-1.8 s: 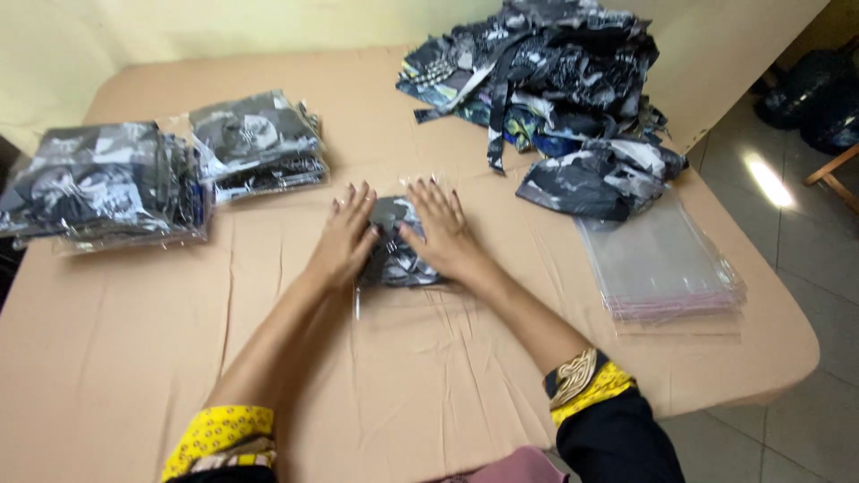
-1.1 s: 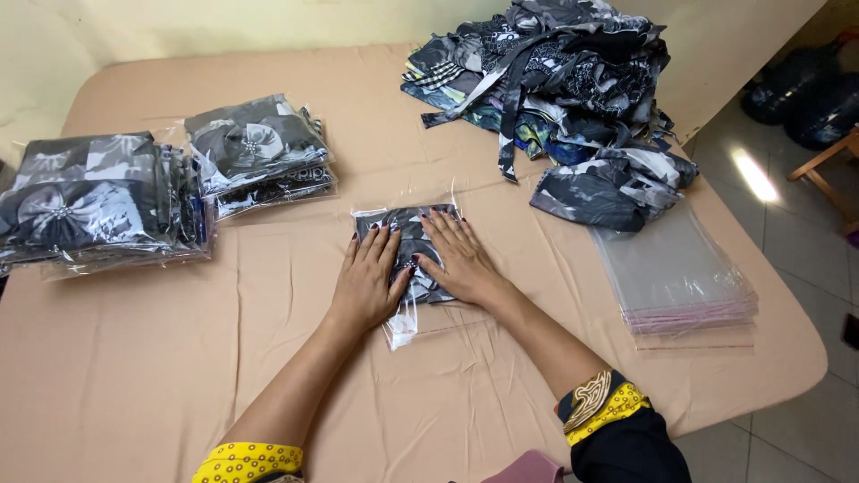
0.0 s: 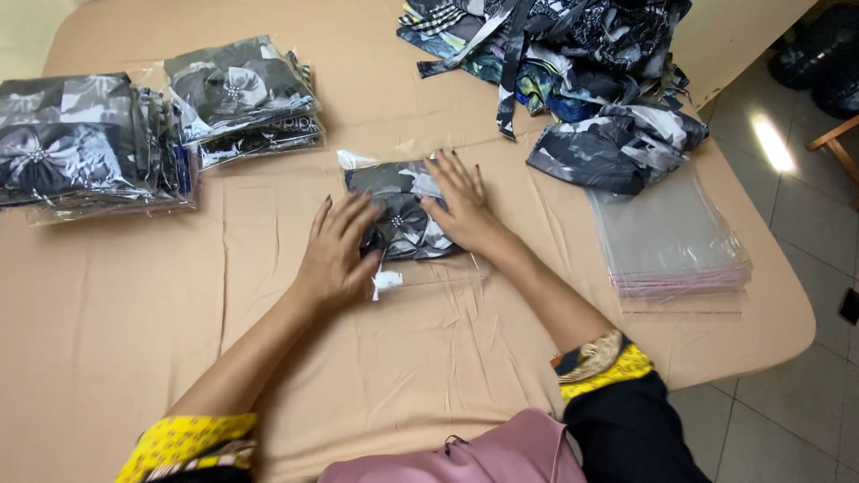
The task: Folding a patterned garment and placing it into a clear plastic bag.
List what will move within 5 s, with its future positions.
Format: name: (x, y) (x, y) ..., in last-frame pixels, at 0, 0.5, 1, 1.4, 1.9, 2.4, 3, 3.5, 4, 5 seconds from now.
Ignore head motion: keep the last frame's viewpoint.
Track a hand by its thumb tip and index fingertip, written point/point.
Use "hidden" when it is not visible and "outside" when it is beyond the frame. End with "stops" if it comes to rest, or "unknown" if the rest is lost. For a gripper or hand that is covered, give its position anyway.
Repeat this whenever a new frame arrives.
folded grey camouflage garment: (403, 209) (404, 209) (402, 209) (398, 197) (396, 193) (392, 187) stops
left hand: (384, 252)/(381, 202) (360, 293)/(349, 242) (360, 295)/(365, 250) (359, 295)/(362, 247) (354, 289)/(360, 244) (352, 293)/(359, 242) (337, 257)/(348, 228) (391, 195)/(383, 162) (395, 199)/(386, 163) (386, 196)/(385, 162)
right hand: (422, 202)/(425, 162) (400, 355)/(387, 301) (372, 314)/(382, 270) (369, 296)/(375, 250) (386, 298)/(392, 253) (389, 274)/(408, 221) (437, 282)/(421, 297) (396, 191)/(405, 156) stops

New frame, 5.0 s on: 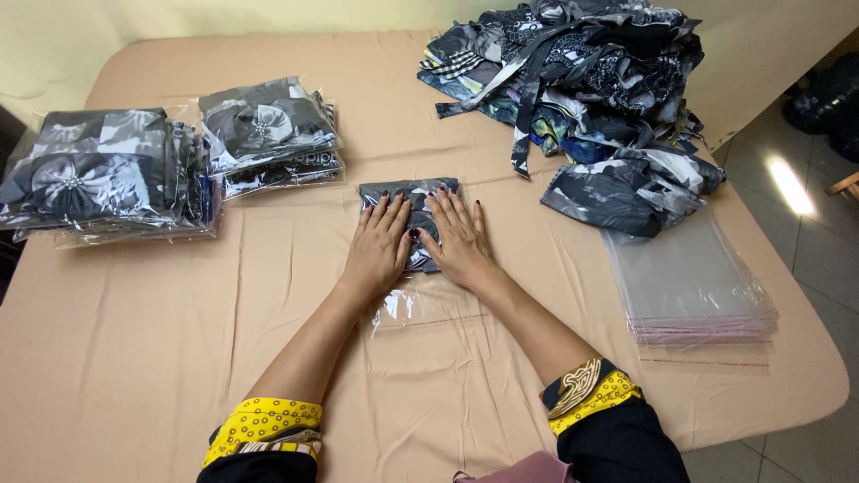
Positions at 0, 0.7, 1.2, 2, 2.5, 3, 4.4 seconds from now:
folded grey camouflage garment: (413, 227) (419, 233) (418, 229) (418, 231) (417, 233) (416, 234) (426, 243)
left hand: (411, 235)/(410, 203) (389, 229)/(385, 199) (360, 293)/(361, 293) (358, 302)/(362, 301) (351, 299)/(353, 299) (354, 302)/(354, 302) (341, 299)/(356, 286)
right hand: (420, 233)/(429, 198) (447, 224)/(448, 192) (490, 264)/(493, 265) (491, 272)/(488, 269) (486, 276)/(485, 277) (482, 287)/(481, 287) (511, 273)/(504, 265)

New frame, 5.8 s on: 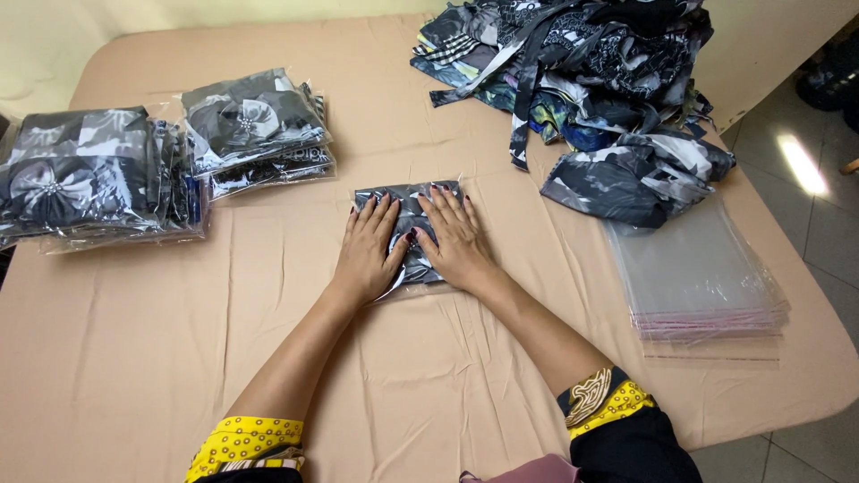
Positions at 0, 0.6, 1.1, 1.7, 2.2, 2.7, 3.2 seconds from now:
folded grey camouflage garment: (411, 235) (410, 233) (410, 237) (414, 232) (421, 221) (273, 53) (265, 111)
clear plastic bag: (411, 239) (410, 236) (410, 242) (415, 236) (421, 224) (276, 56) (265, 113)
left hand: (409, 239)/(399, 203) (409, 238)/(398, 205) (357, 243)/(348, 230) (363, 249)/(362, 262) (390, 227)/(372, 220) (224, 81)/(207, 78) (209, 135)/(162, 95)
right hand: (415, 231)/(418, 196) (415, 231)/(418, 199) (424, 304)/(416, 238) (430, 285)/(425, 244) (473, 241)/(459, 231) (478, 237)/(465, 236) (472, 240)/(464, 241)

